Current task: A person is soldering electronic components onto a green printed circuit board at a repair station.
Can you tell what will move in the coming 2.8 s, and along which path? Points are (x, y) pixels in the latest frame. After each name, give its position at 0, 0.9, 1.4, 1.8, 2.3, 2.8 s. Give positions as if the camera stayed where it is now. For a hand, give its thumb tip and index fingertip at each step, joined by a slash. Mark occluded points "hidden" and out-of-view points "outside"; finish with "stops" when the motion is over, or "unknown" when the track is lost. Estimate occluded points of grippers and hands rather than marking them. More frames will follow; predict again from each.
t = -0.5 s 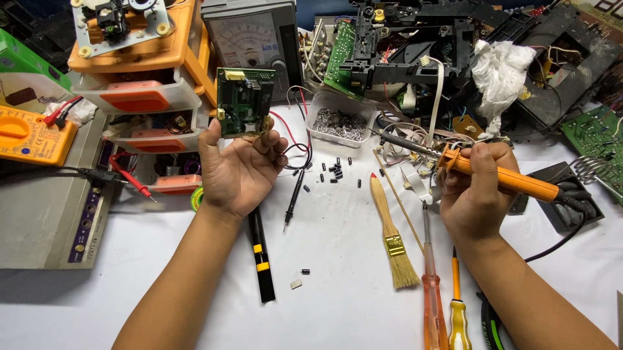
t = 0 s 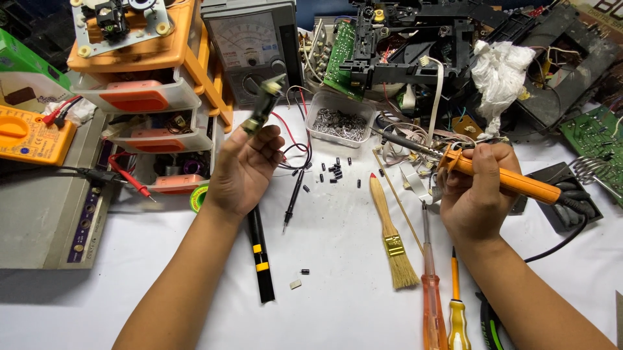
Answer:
small green circuit board: (264, 105) (327, 173) (324, 176) stops
orange soldering iron: (484, 173) (454, 197) (432, 205) (430, 206) stops
left hand: (243, 134)/(263, 120) (313, 201)/(311, 153) (307, 203)/(308, 159) (304, 205)/(306, 163) stops
right hand: (482, 146)/(472, 160) (434, 176)/(433, 191) (406, 189)/(409, 202) (405, 191)/(407, 203) stops

